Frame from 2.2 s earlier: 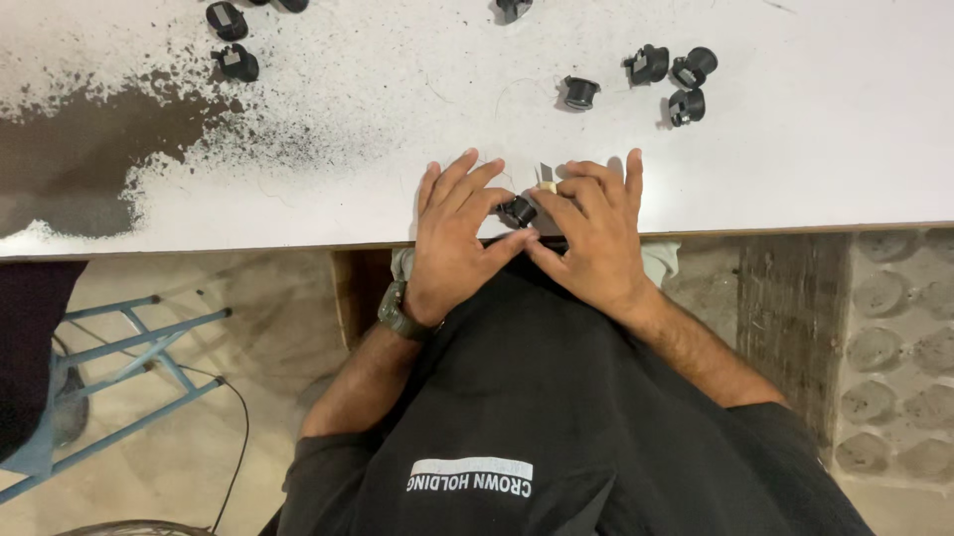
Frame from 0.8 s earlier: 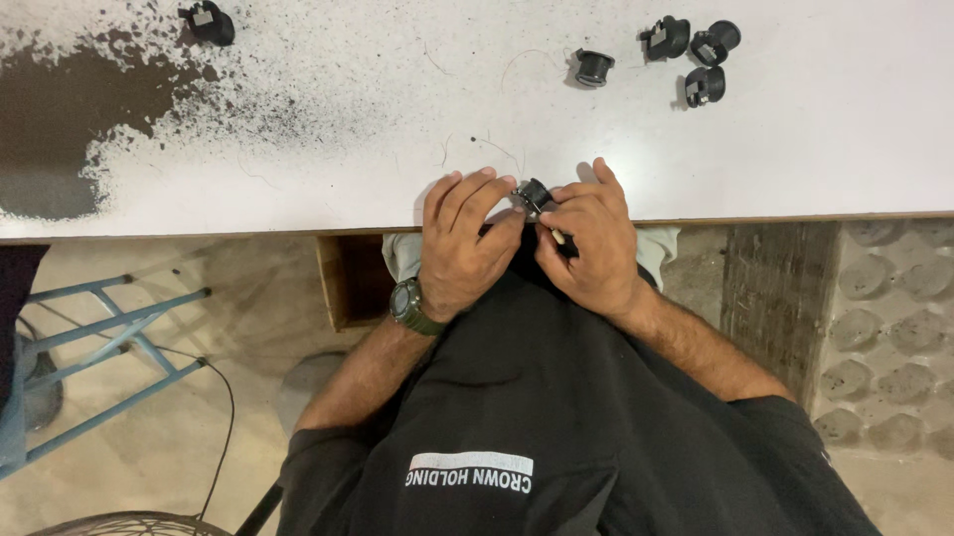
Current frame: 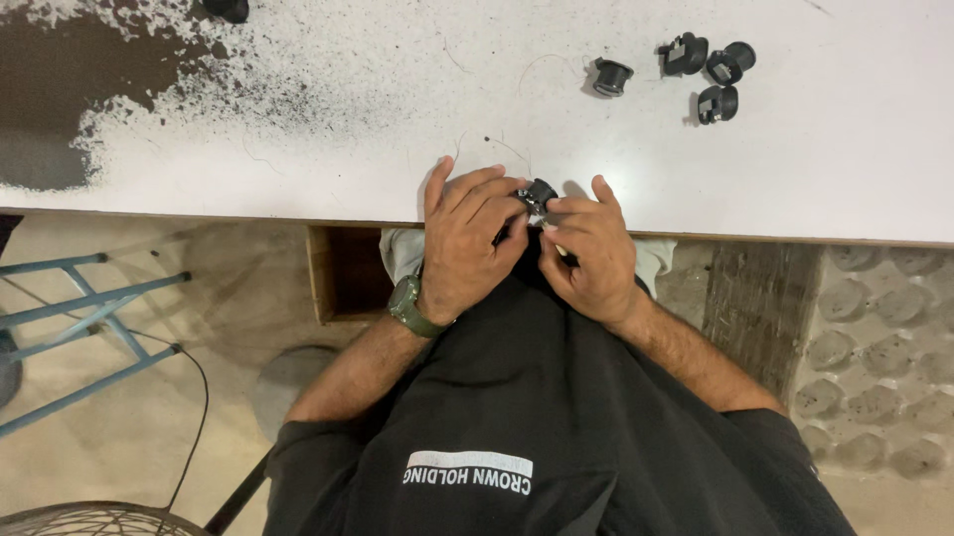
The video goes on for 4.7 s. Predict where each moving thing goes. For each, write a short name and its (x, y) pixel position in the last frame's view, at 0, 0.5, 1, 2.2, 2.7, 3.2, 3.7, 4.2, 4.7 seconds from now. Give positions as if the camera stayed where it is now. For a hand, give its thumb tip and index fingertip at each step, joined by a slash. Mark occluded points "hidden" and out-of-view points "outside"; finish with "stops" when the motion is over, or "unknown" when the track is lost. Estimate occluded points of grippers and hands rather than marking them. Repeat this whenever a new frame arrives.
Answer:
small knife with taped handle: (555, 238) (551, 232) (562, 168) (554, 232) (556, 240) (654, 156) (613, 149) (582, 171) (600, 191)
black coil bobbin: (538, 195) (535, 190) (534, 187) (543, 198) (541, 202) (679, 80) stops
black coil bobbin: outside outside outside outside outside outside (557, 158) (554, 190) (556, 184)
left hand: (518, 215)/(518, 211) (512, 214)/(514, 211) (518, 197)/(516, 185) (521, 214)/(512, 209) (521, 218)/(512, 214) (530, 50)/(508, 7) (545, 176)/(557, 136) (542, 205)/(574, 185) (532, 205)/(534, 189)
right hand: (547, 233)/(553, 233) (546, 224)/(547, 223) (537, 212)/(549, 179) (548, 233)/(556, 226) (549, 230)/(550, 228) (646, 162)/(654, 154) (586, 198)/(597, 168) (557, 211)/(572, 185) (574, 216)/(582, 197)

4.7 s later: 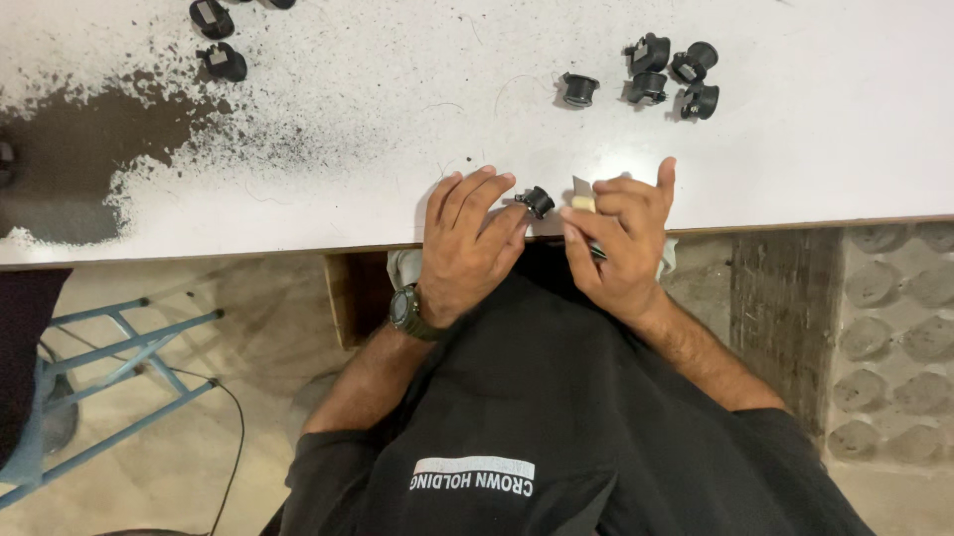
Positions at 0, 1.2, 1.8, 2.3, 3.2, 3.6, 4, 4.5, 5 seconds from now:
small knife with taped handle: (583, 203) (561, 238) (553, 238) (578, 168) (570, 177) (564, 180) (566, 219) (565, 238) (576, 232)
left hand: (519, 222)/(519, 207) (517, 216)/(516, 210) (514, 218)/(515, 210) (525, 201)/(521, 183) (514, 213)/(515, 206) (515, 207)/(513, 201) (521, 216)/(515, 210) (526, 215)/(516, 208) (538, 212)/(535, 198)
right hand: (561, 229)/(565, 210) (548, 228)/(552, 223) (548, 225)/(544, 228) (545, 219)/(555, 183) (537, 220)/(550, 190) (541, 227)/(547, 195) (559, 231)/(563, 219) (555, 228)/(558, 223) (573, 217)/(571, 209)

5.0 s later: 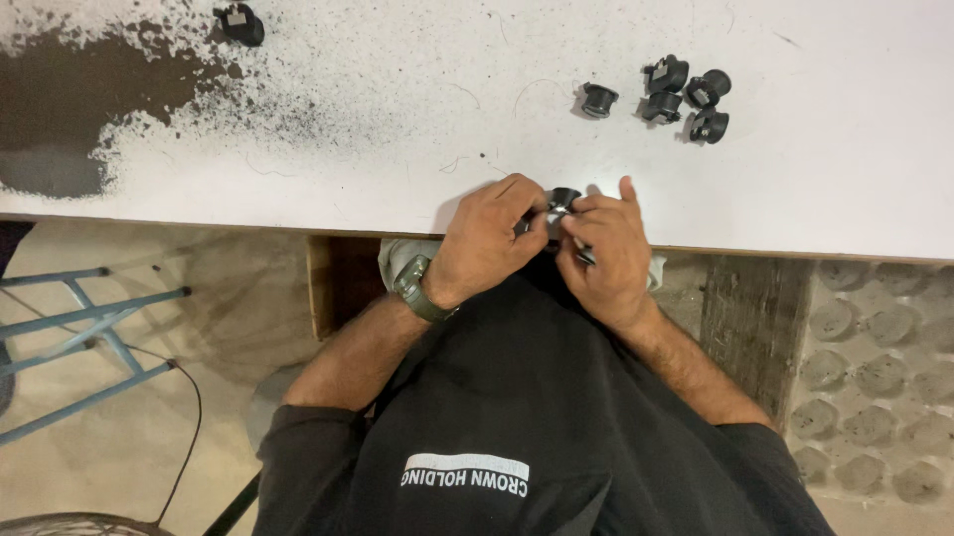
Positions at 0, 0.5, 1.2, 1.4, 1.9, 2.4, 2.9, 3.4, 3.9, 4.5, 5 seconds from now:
small knife with taped handle: (577, 243) (774, 163) (733, 131) (587, 86) (494, 116) (626, 147) (604, 165) (586, 178) (572, 231) (569, 238) (568, 239)
black coil bobbin: (240, 25) (240, 25) (240, 25) (240, 25) (410, 77) (485, 99) (518, 140) (561, 193) stops
black coil bobbin: outside outside outside outside outside (532, 19) stops
black coil bobbin: outside outside outside outside outside (564, 16) stops
left hand: (544, 218)/(542, 204) (724, 145)/(752, 50) outside outside (462, 4)/outside (489, 31)/(459, 10) (538, 138)/(525, 99) (537, 209)/(550, 183) (538, 211)/(541, 197) (538, 216)/(541, 209) (536, 212)/(536, 205)
right hand: (574, 228)/(574, 220) (770, 176)/(803, 167) (728, 139)/(734, 141) (588, 96)/(597, 93) (495, 129)/(505, 120) (625, 158)/(637, 151) (600, 191)/(599, 175) (549, 215)/(569, 183) (566, 234)/(584, 224) (560, 228)/(566, 220) (559, 230)/(567, 227)

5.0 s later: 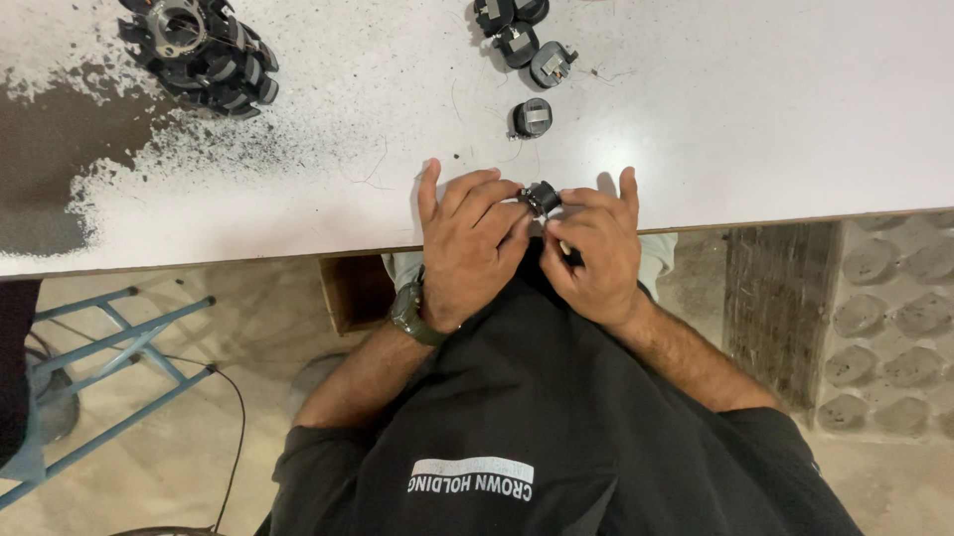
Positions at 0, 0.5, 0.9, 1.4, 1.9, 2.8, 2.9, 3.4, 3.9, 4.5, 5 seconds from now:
small knife with taped handle: (560, 243) (547, 226) (584, 178) (579, 175) (566, 183) (561, 249) (564, 247) (611, 189) (588, 169) (583, 176) (584, 204)
black coil bobbin: (541, 198) (540, 199) (544, 200) (539, 200) (536, 208) (545, 206) (550, 204) (752, 51) stops
black coil bobbin: (532, 118) (532, 118) (532, 118) (532, 118) (532, 118) (532, 118) (532, 118) (524, 141) (543, 193) stops
left hand: (523, 218)/(521, 212) (523, 217)/(521, 209) (519, 202)/(517, 183) (509, 211)/(508, 201) (510, 210)/(506, 201) (526, 225)/(518, 217) (532, 221)/(522, 213) (548, 143)/(543, 111) (514, 224)/(516, 155) (524, 218)/(526, 200) (527, 223)/(520, 199)
right hand: (551, 232)/(556, 231) (549, 226)/(545, 229) (558, 220)/(564, 193) (538, 223)/(554, 192) (538, 229)/(545, 195) (550, 239)/(553, 235) (553, 235)/(556, 229) (590, 206)/(594, 179) (545, 216)/(565, 188) (539, 215)/(565, 197) (568, 217)/(574, 212)

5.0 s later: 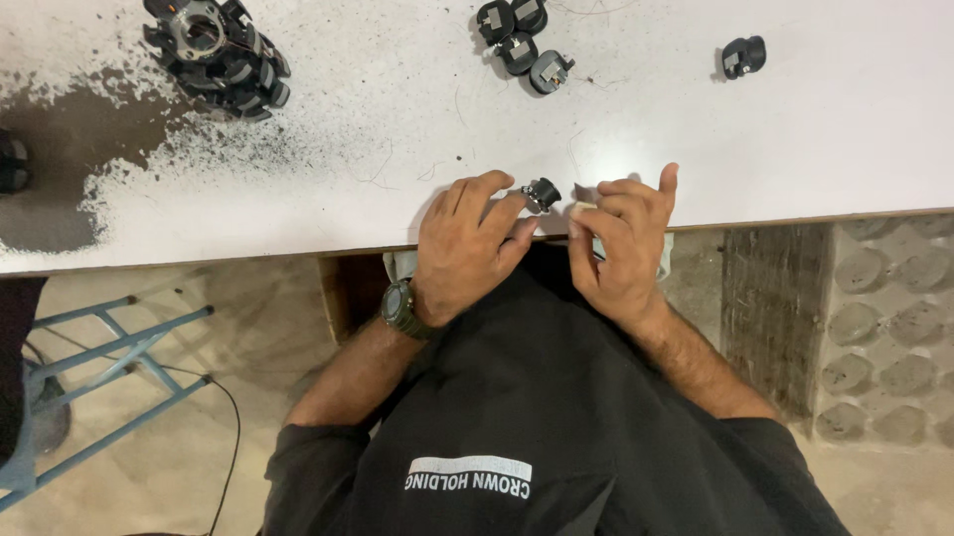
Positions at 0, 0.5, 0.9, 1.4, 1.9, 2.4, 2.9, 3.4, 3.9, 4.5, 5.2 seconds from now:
small knife with taped handle: (584, 205) (565, 239) (563, 242) (556, 249) (555, 238) (568, 168) (564, 174) (568, 171) (555, 177) (565, 174) (575, 174)
left hand: (529, 224)/(522, 200) (519, 217)/(521, 204) (528, 217)/(530, 204) (518, 217)/(516, 207) (515, 216)/(516, 201) (522, 203)/(522, 181) (514, 209)/(515, 191) (503, 208)/(506, 201) (514, 215)/(517, 204) (509, 210)/(505, 196) (521, 209)/(516, 211)
right hand: (569, 218)/(574, 212) (550, 228)/(556, 219) (548, 228)/(553, 220) (548, 234)/(551, 232) (549, 225)/(544, 223) (542, 214)/(552, 179) (537, 220)/(549, 190) (531, 222)/(551, 190) (534, 225)/(543, 196) (539, 223)/(547, 192) (552, 222)/(560, 192)

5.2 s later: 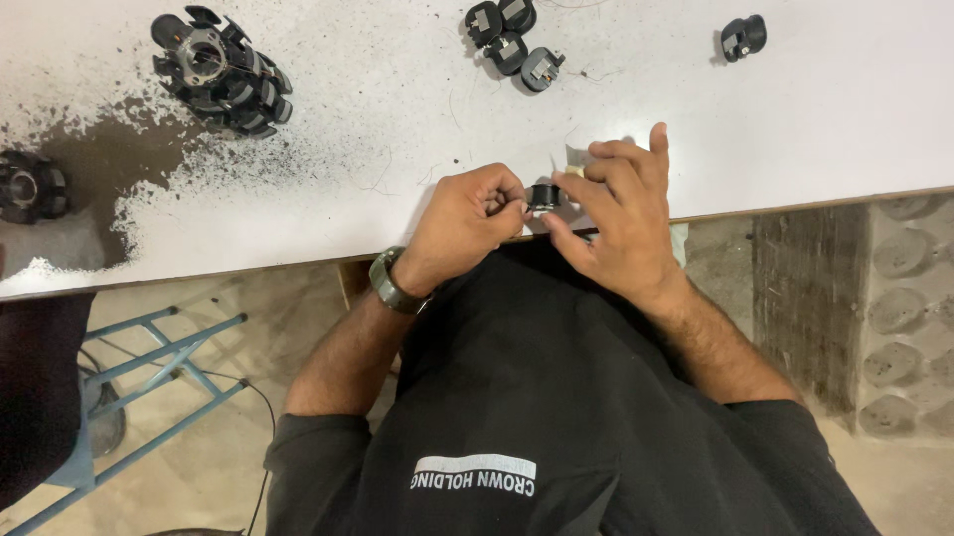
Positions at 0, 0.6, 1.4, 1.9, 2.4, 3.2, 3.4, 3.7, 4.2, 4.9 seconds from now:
small knife with taped handle: (575, 168) (567, 241) (578, 235) (578, 240) (588, 235) (591, 237) (589, 239) (668, 147) (569, 157) (567, 234)
black coil bobbin: (544, 197) (551, 193) (555, 196) (560, 198) (563, 198) (565, 197) (570, 197) (667, 100) (714, 52) (714, 52)
black coil bobbin: (540, 69) (540, 69) (540, 69) (540, 69) (540, 69) (540, 69) (540, 69) (541, 70) (543, 194) (545, 196)
left hand: (522, 206)/(518, 209) (529, 201)/(529, 202) (536, 202)/(534, 202) (540, 205)/(540, 205) (543, 206)/(541, 206) (541, 204)/(539, 204) (548, 201)/(546, 201) (521, 109)/(538, 46) (550, 214)/(531, 170) (523, 219)/(524, 206)
right hand: (555, 217)/(560, 187) (555, 231)/(561, 224) (567, 229)/(570, 219) (566, 229)/(569, 219) (577, 227)/(584, 217) (576, 226)/(580, 218) (573, 226)/(575, 218) (670, 160)/(672, 143) (548, 217)/(555, 175) (568, 234)/(573, 223)

